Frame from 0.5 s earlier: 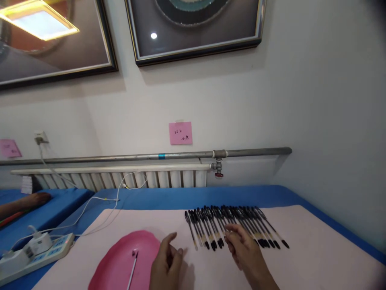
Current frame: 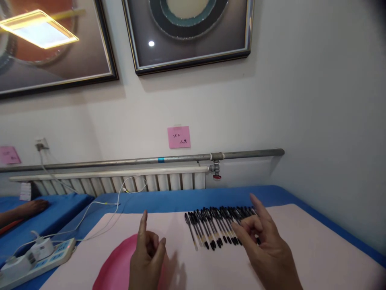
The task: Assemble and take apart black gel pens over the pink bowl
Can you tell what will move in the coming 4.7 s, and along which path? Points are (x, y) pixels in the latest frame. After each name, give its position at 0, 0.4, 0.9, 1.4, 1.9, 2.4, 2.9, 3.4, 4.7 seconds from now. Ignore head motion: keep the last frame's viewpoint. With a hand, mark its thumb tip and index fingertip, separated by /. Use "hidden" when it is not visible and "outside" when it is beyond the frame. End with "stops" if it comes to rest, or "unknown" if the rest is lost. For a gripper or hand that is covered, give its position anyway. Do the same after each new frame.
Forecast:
black gel pen: (191, 230) (191, 230) (191, 230) (191, 230) (191, 230) (189, 226) (187, 226) (155, 270) (164, 265)
left hand: (163, 234)/(142, 214) (162, 232)/(139, 213) (160, 234)/(145, 215) (171, 259)/(172, 253) unknown
right hand: (238, 220)/(251, 194) (238, 218)/(250, 194) (238, 220)/(244, 196) (229, 225)/(232, 203) (216, 235)/(212, 228) (195, 241)/(190, 244) (195, 236)/(189, 234) (164, 282)/(159, 289) (172, 281)/(168, 287)

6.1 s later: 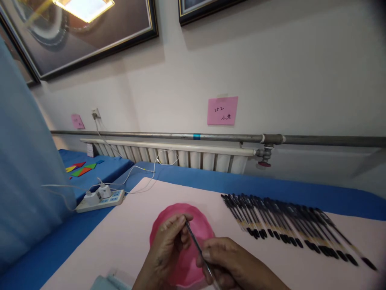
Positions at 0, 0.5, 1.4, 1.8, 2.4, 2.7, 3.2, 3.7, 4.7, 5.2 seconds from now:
black gel pen: (200, 250) (199, 245) (194, 245) (200, 242) (208, 253) (200, 237) hidden hidden hidden hidden
thin black ink refill: hidden hidden hidden (183, 219) (156, 216) (170, 226) (194, 241) stops
left hand: (186, 215)/(191, 217) (186, 215)/(191, 217) (177, 209)/(172, 224) (165, 207)/(164, 214) (154, 204)/(158, 212) (172, 211)/(175, 214) (177, 221)/(178, 221) (182, 224)/(182, 230) (186, 218)/(175, 197) (170, 204)/(145, 185)
right hand: (203, 251)/(206, 261) (203, 254)/(210, 256) (205, 260)/(210, 266) (212, 255)/(215, 263) (217, 262)/(217, 263) (203, 249)/(199, 236) (236, 224)/(231, 226) (244, 227)/(236, 226) (245, 216)/(240, 199) (291, 195)/(325, 168)

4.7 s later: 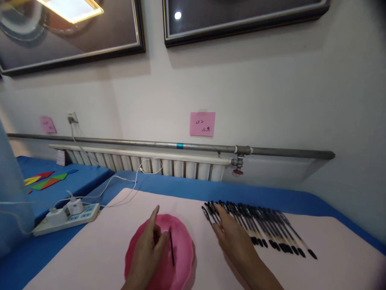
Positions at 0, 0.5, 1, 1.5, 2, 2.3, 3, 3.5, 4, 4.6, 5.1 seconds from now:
black gel pen: (209, 219) (209, 219) (209, 219) (208, 218) (175, 248) (177, 252) (176, 253) (174, 250) (175, 254) (176, 254) (174, 256)
left hand: (165, 229)/(155, 208) (149, 216)/(124, 197) (156, 219)/(139, 198) (169, 226)/(169, 216) (165, 221)/(172, 222) (149, 217)/(154, 223) (166, 226)/(175, 227) (162, 224)/(168, 223) stops
right hand: (220, 222)/(216, 206) (252, 201)/(275, 176) (223, 214)/(219, 201) (219, 229)/(210, 221) (184, 266)/(189, 273) (182, 263)/(185, 270) (184, 263)/(182, 272) (178, 256)/(176, 271) (178, 253)/(178, 265) (178, 251)/(175, 261) (176, 260)/(176, 270)

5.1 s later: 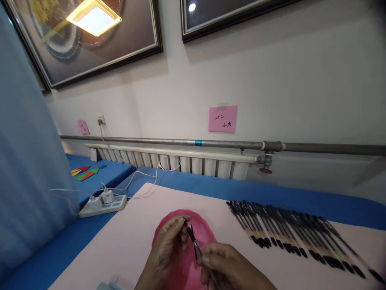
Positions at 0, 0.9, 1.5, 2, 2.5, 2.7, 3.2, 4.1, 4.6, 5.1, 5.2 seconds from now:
black gel pen: (200, 251) (206, 253) (208, 250) (205, 252) (206, 261) (213, 250) hidden hidden hidden hidden hidden
black gel pen: (238, 219) (238, 219) (238, 219) (238, 219) (238, 219) (238, 219) (238, 219) (234, 220) (205, 227) (204, 250) (205, 247)
left hand: (184, 217)/(189, 218) (189, 222)/(189, 233) (176, 220)/(177, 222) (196, 224)/(191, 236) (182, 215)/(177, 230) (189, 228)/(182, 241) (192, 245)/(193, 242) (191, 249)/(194, 251) (187, 217)/(191, 221) (172, 210)/(176, 213) (171, 211)/(175, 218)
right hand: (202, 255)/(202, 265) (214, 263)/(213, 268) (216, 258)/(216, 264) (209, 259)/(211, 267) (219, 268)/(220, 275) (214, 251)/(210, 247) (226, 230)/(228, 239) (253, 239)/(242, 240) (228, 248)/(221, 247) (211, 262)/(214, 267) (213, 259)/(215, 265)

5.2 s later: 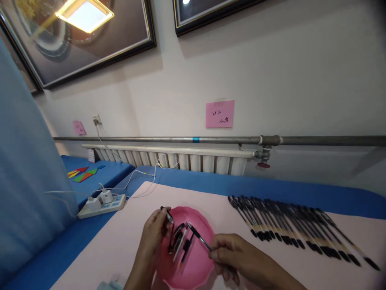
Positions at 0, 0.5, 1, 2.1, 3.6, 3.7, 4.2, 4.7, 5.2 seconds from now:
black gel pen: (204, 243) (203, 241) (202, 248) (204, 242) (216, 232) (214, 233) (204, 254) (209, 235) hidden
thin black ink refill: hidden hidden hidden hidden (189, 212) (186, 213) (162, 210) (182, 221) hidden
left hand: (170, 209)/(174, 215) (188, 217)/(196, 220) (186, 214)/(190, 217) (175, 210)/(178, 214) (164, 209)/(162, 220) (177, 216)/(171, 230) (169, 209)/(171, 221) (185, 232)/(183, 240) (182, 242)/(181, 245)
right hand: (212, 255)/(215, 260) (213, 253)/(215, 264) (207, 245)/(206, 260) (210, 256)/(209, 257) (229, 243)/(229, 255) (227, 242)/(227, 256) (215, 260)/(221, 271) (210, 243)/(204, 235) (248, 222)/(243, 226)

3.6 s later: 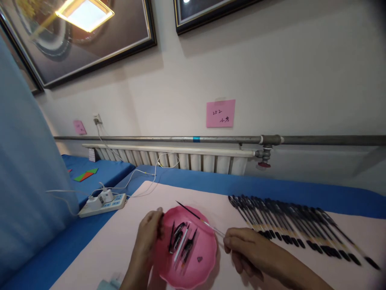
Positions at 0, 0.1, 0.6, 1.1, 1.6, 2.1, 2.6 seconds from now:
black gel pen: (216, 230) (214, 231) (204, 252) (209, 233) hidden hidden hidden
black gel pen: (240, 213) (240, 213) (240, 213) (240, 213) (240, 213) (231, 213) (197, 246)
thin black ink refill: (189, 211) (186, 212) (162, 209) (182, 220) hidden hidden hidden
left hand: (164, 208)/(162, 219) (178, 215)/(171, 229) (169, 208)/(171, 220) (185, 231)/(183, 239) (182, 241)/(182, 244) (187, 224)/(187, 231) (181, 211)/(179, 224)
right hand: (229, 242)/(229, 254) (227, 241)/(227, 254) (215, 259)/(221, 270) (210, 242)/(204, 234) (249, 221)/(243, 224) (241, 225)/(234, 224) (206, 263)/(207, 267)

